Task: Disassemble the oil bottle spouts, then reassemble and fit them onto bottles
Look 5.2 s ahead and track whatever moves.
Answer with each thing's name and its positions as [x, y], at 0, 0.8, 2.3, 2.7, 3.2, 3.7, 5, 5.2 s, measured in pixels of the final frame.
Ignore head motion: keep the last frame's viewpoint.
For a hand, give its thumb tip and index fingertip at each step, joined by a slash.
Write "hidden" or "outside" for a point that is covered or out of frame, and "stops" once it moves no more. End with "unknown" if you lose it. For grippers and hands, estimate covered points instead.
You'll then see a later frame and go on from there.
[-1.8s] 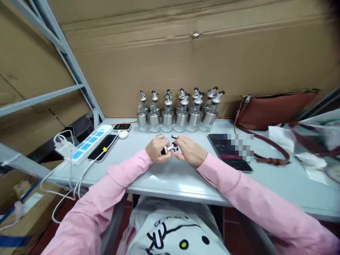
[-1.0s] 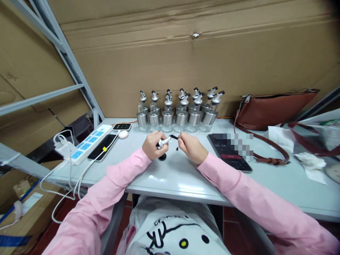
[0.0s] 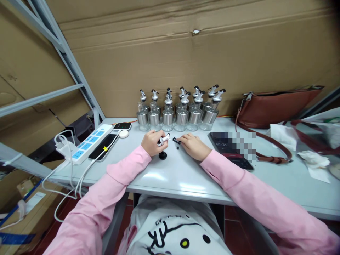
silver pour spout: [164, 140] [170, 140] [166, 136] [166, 136] [174, 139] [172, 139] [167, 137] [151, 128]
black round spout stopper: [159, 142] hidden hidden hidden [178, 141] [176, 141] [172, 137] [176, 141]
small black spout cap: [169, 135] [174, 139] [179, 146] [179, 152] stops
left hand: [166, 140]/[164, 141] [171, 141]/[172, 142] [169, 138]/[169, 137] [170, 138]/[169, 136] [173, 143]/[172, 139] [171, 138]/[167, 137] [166, 129]/[162, 139] [151, 123]/[150, 134]
right hand: [181, 143]/[176, 141] [174, 142]/[171, 140] [180, 149]/[177, 146] [181, 154]/[179, 154] [178, 134]/[178, 139] [175, 138]/[180, 142] [175, 141]/[175, 145] [177, 144]/[177, 148]

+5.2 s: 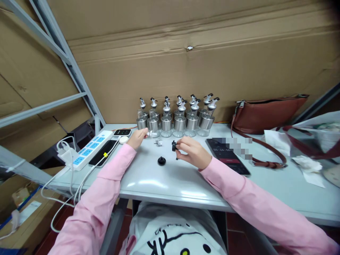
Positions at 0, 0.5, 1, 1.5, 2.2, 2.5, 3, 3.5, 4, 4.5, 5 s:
silver pour spout: [151, 134] [153, 144] [159, 145] [159, 145] [159, 145] [159, 145] [159, 145] [159, 145] [159, 145] hidden hidden
black round spout stopper: [174, 146] [168, 166] stops
glass oil bottle with steel sleeve: [166, 125] [166, 125] [166, 124] [168, 121] [191, 144] [191, 144] [182, 132] [167, 124] stops
silver pour spout: [166, 108] [166, 108] [166, 107] [165, 104] [178, 108] [178, 106] [172, 111] [163, 107] [164, 114] [171, 137] [175, 145]
black spout lever: hidden hidden [166, 101] [162, 100] [175, 103] [173, 105] [171, 107] [163, 103] [164, 111] [173, 132] [181, 142]
left hand: [151, 129]/[150, 139] [158, 149]/[155, 146] [166, 116]/[163, 109] [168, 107]/[167, 105] [193, 113]/[184, 116] [195, 109]/[185, 114] [184, 118]/[184, 111] [170, 109]/[168, 107] [168, 115]/[169, 110] [174, 135]/[170, 138] [174, 145]/[171, 147]
right hand: [175, 149]/[175, 153] [174, 166]/[168, 164] [180, 144]/[176, 145] [183, 141]/[179, 135] [202, 157]/[181, 153] [205, 153]/[181, 151] [181, 136]/[179, 131] [191, 129]/[194, 121] [187, 132]/[190, 124] [180, 141]/[183, 131] [180, 139]/[180, 144]

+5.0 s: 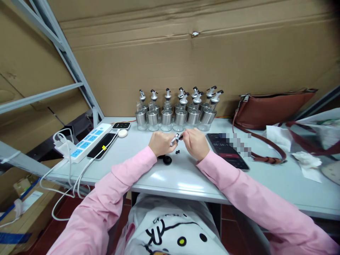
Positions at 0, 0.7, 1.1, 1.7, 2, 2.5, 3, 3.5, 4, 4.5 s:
silver pour spout: [175, 140] [166, 132] [167, 133] [167, 135] [167, 135] [171, 135] stops
black spout lever: [180, 136] [185, 137] [178, 136] [175, 138] [174, 139] [176, 141] stops
small black spout cap: hidden hidden hidden hidden hidden [175, 135] [178, 135] [178, 137] [178, 139] [177, 150]
left hand: [173, 140]/[170, 142] [169, 132]/[167, 132] [171, 133]/[169, 133] [172, 135]/[170, 133] [171, 135]/[170, 134] [174, 136]/[173, 135] [176, 134]/[174, 138] [180, 134]/[176, 139] [175, 137]/[177, 135] [175, 136]/[176, 133]
right hand: [180, 133]/[180, 139] [186, 139]/[186, 138] [179, 143]/[177, 140] [174, 147]/[172, 141] [173, 147]/[169, 144] [176, 138]/[171, 136] [177, 138]/[176, 140] [179, 137]/[180, 142] [179, 140]/[178, 141] [176, 148]/[174, 150]

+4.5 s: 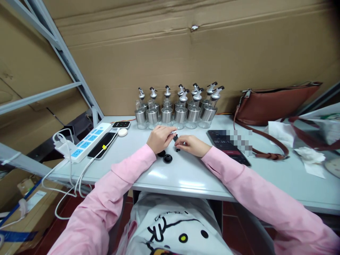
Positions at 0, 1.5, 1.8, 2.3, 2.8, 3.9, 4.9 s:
silver pour spout: [173, 133] [175, 133] [170, 137] [169, 137] [166, 136] [151, 131] hidden
black round spout stopper: hidden [178, 134] [171, 140] [172, 139] [168, 137] [173, 135] [167, 159]
left hand: [175, 134]/[176, 131] [174, 132]/[178, 127] [176, 131]/[167, 134] [174, 130]/[167, 135] [170, 128]/[164, 134] [158, 128]/[150, 131] [166, 139]/[165, 128]
right hand: [177, 146]/[175, 148] [179, 127]/[181, 133] [171, 137]/[177, 142] [172, 141]/[176, 145] [170, 140]/[172, 145] [175, 139]/[173, 136] [168, 166]/[162, 149]

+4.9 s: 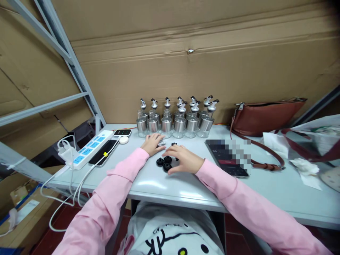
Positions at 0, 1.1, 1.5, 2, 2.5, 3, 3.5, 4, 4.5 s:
glass oil bottle with steel sleeve: [180, 125] [181, 123] [190, 131] [181, 138] [182, 140] [185, 132] [186, 125] [181, 127] [180, 126]
silver pour spout: [182, 108] [182, 103] [185, 106] [170, 108] [170, 106] [170, 110] [180, 120] [176, 123] [172, 121]
black spout lever: hidden [182, 98] [184, 98] [167, 105] [167, 104] [168, 108] [182, 122] [178, 124] [173, 121]
left hand: [165, 147]/[165, 137] [182, 109]/[179, 100] [190, 111]/[182, 102] [182, 101]/[178, 115] [178, 99]/[176, 113] [180, 108]/[176, 113] [187, 123]/[187, 115] [179, 124]/[180, 113] [172, 123]/[176, 121]
right hand: [167, 174]/[162, 157] [191, 129]/[191, 123] [181, 139]/[189, 122] [175, 150]/[176, 134] [183, 145]/[172, 145] [179, 135]/[181, 126] [187, 132]/[193, 117] [181, 140]/[178, 138] [176, 145]/[177, 133]

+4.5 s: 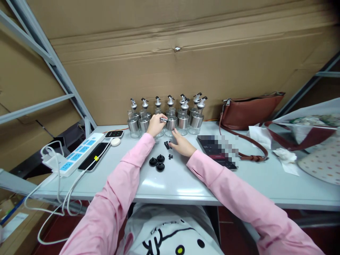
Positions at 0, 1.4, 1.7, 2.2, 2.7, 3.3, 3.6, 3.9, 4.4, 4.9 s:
silver pour spout: [163, 120] [167, 145] [157, 136] [158, 135] [160, 136] [159, 137] [159, 137] [160, 138] [161, 138] [163, 140]
black spout lever: [164, 120] [169, 143] [174, 144] [180, 146] [178, 144] [175, 145] [171, 147] [169, 146] [167, 144] [169, 146]
left hand: [164, 122]/[167, 120] [172, 144]/[167, 147] [162, 134]/[157, 136] [162, 135]/[160, 132] [163, 137]/[162, 133] [162, 137]/[160, 135] [162, 137]/[161, 135] [162, 137]/[161, 136] [164, 138]/[163, 136] [166, 141]/[167, 139]
right hand: [168, 143]/[170, 131] [171, 138]/[175, 145] [179, 131]/[177, 137] [177, 148]/[178, 146] [182, 147]/[176, 144] [179, 147]/[176, 147] [172, 148]/[171, 148] [170, 150]/[164, 146] [168, 149]/[165, 146] [168, 140]/[166, 142]

